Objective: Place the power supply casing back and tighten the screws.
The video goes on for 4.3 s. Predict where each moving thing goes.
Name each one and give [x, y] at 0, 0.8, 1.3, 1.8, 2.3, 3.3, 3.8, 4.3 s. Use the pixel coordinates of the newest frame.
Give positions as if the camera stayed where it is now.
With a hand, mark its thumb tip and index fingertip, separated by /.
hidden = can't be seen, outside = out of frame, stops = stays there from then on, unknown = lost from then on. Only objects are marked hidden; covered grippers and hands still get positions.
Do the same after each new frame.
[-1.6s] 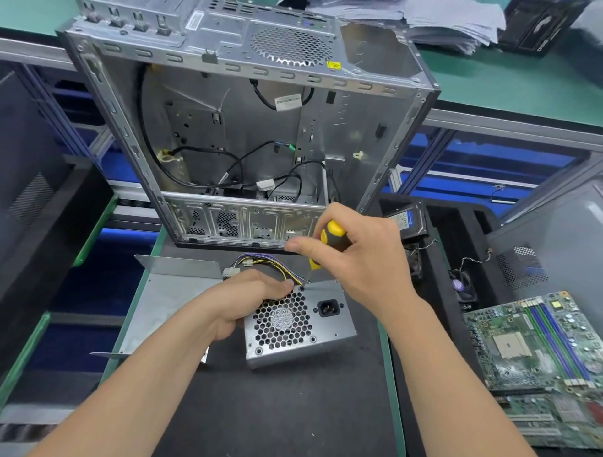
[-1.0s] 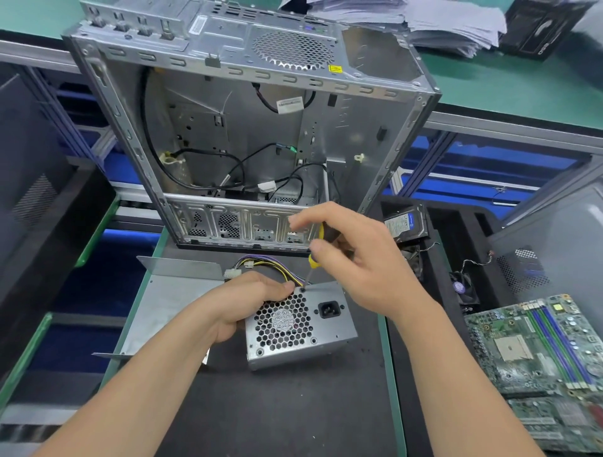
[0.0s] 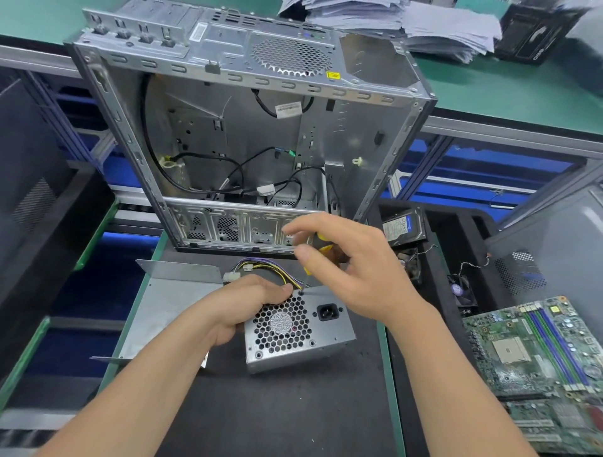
yellow and black screwdriver: [322, 251] [314, 254] [315, 254] [349, 234] [382, 251] [357, 318] [349, 341] [349, 341]
left hand: [296, 288]/[298, 302] [296, 287]/[297, 301] [296, 288]/[297, 301] [311, 292]/[307, 296] [305, 284]/[300, 283] [410, 339]/[438, 344] [425, 355]/[429, 359] [420, 350]/[421, 347]
right hand: [300, 247]/[291, 234] [299, 243]/[291, 215] [304, 254]/[308, 235] [341, 225]/[345, 204] [383, 243]/[393, 234] [439, 338]/[435, 338] [468, 362]/[473, 355] [467, 360]/[475, 353]

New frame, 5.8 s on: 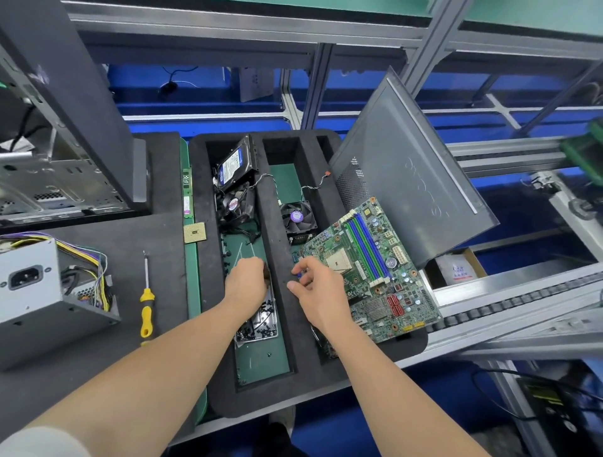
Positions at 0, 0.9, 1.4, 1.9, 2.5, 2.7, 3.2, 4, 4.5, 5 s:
yellow and black screwdriver: [147, 299] [151, 299] [96, 220] outside outside outside outside outside outside outside
left hand: [251, 279]/[259, 279] [73, 228]/[85, 223] outside outside outside outside outside outside outside outside
right hand: [291, 282]/[294, 274] [112, 332]/[147, 305] [81, 222]/[84, 220] outside outside outside outside outside outside outside

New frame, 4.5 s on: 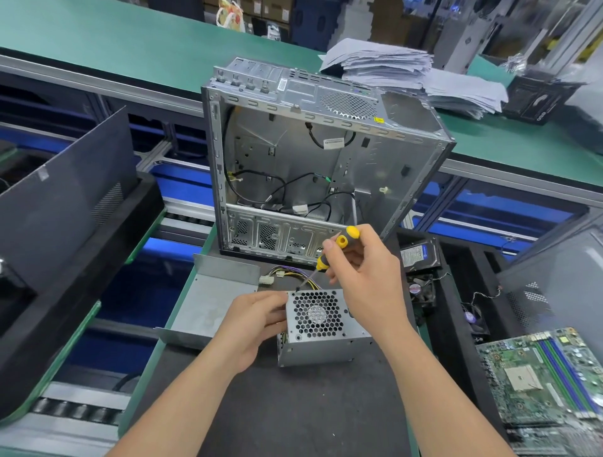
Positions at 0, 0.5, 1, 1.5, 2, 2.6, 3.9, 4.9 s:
yellow and black screwdriver: [327, 259] [312, 256] [303, 254] [306, 248] [302, 258] [306, 259] stops
right hand: [329, 241]/[336, 251] [309, 244]/[318, 243] [287, 233]/[291, 230] [288, 237]/[280, 222] [294, 248]/[288, 244] [289, 243]/[300, 243] [288, 250]/[294, 237] [293, 248]/[301, 234]

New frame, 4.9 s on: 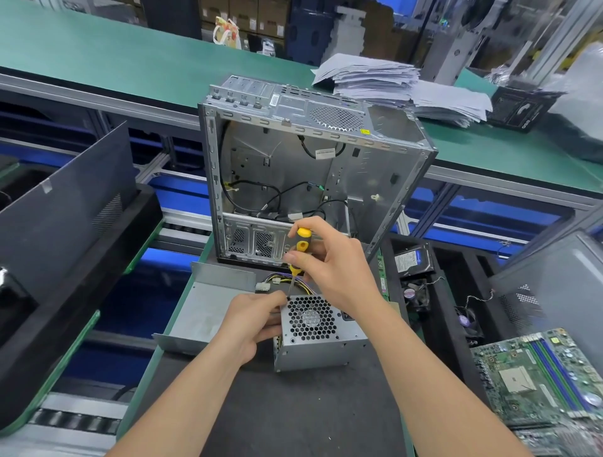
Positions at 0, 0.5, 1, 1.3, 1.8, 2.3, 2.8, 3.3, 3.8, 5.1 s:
yellow and black screwdriver: [298, 260] [351, 250] [391, 329] [393, 368] [415, 356] [415, 356] [415, 356] [415, 356] [390, 370] [348, 277]
left hand: [286, 303]/[288, 303] [285, 303]/[290, 306] [350, 292]/[364, 291] [376, 306]/[393, 305] [439, 358]/[451, 360] [436, 383]/[431, 379] [432, 385]/[434, 384] [439, 357]/[444, 354] [407, 292]/[413, 291] [298, 292]/[286, 282]
right hand: [287, 254]/[293, 240] [349, 242]/[361, 241] [388, 333]/[398, 338] [373, 370]/[389, 365] [457, 362]/[460, 358] [459, 364]/[461, 362] [461, 364]/[461, 362] [462, 365]/[461, 363] [366, 381]/[378, 358] [365, 266]/[361, 273]

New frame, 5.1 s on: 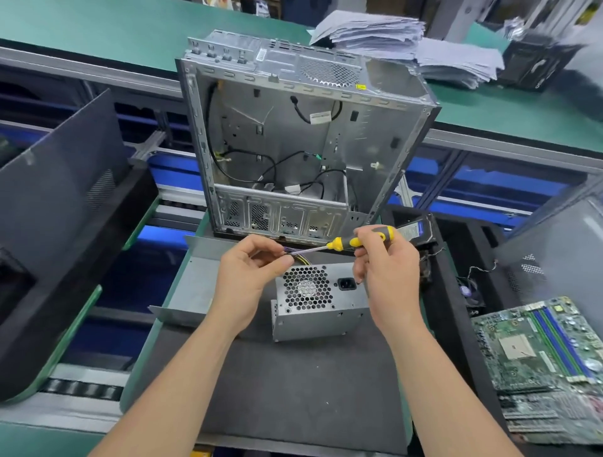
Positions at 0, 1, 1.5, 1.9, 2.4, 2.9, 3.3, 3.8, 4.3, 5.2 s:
yellow and black screwdriver: [343, 244] [350, 246] [343, 247] [319, 266] [308, 272] [299, 278] [298, 278] [296, 282] [304, 278] [298, 276]
small screw: [289, 254] [302, 271] [302, 271] [292, 307] stops
left hand: [292, 261]/[280, 252] [299, 274]/[292, 268] [258, 266]/[267, 263] [280, 303]/[277, 295] [279, 303]/[279, 308] [287, 308]/[280, 308] [286, 308]/[279, 307] [287, 308]/[280, 308] [288, 309]/[280, 309] [290, 315]/[292, 303]
right hand: [361, 233]/[357, 241] [358, 225]/[354, 235] [353, 225]/[348, 235] [319, 241]/[324, 254] [304, 252]/[310, 258] [294, 258]/[296, 252] [298, 263]/[286, 249] [291, 278]/[280, 263] [303, 277]/[289, 251] [291, 271]/[286, 240]

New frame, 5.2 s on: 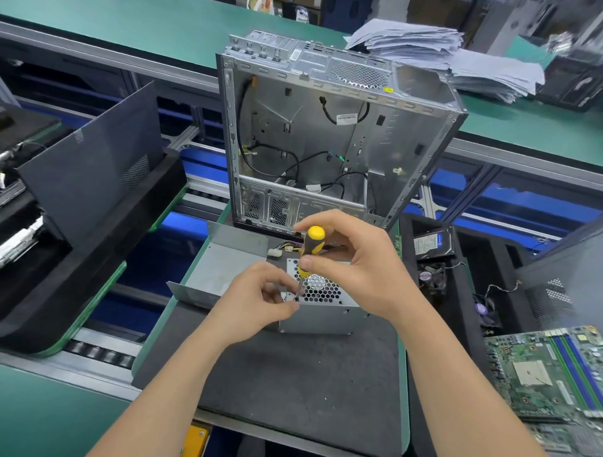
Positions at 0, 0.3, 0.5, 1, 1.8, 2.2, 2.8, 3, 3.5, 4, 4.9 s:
left hand: [297, 305]/[300, 293] [298, 304]/[298, 296] [300, 303]/[297, 295] [300, 304]/[297, 298] [304, 297]/[304, 292] [289, 287]/[286, 280] [292, 303]/[286, 294] [294, 302]/[290, 292] [294, 300]/[288, 294] [291, 300]/[288, 292] [291, 302]/[283, 294]
right hand: [302, 259]/[300, 229] [322, 251]/[309, 226] [312, 257]/[302, 233] [292, 262]/[300, 247] [295, 255]/[284, 234] [283, 264]/[301, 243] [286, 268]/[295, 238] [311, 264]/[292, 246] [307, 263]/[287, 240] [296, 262]/[297, 235] [282, 263]/[296, 249]

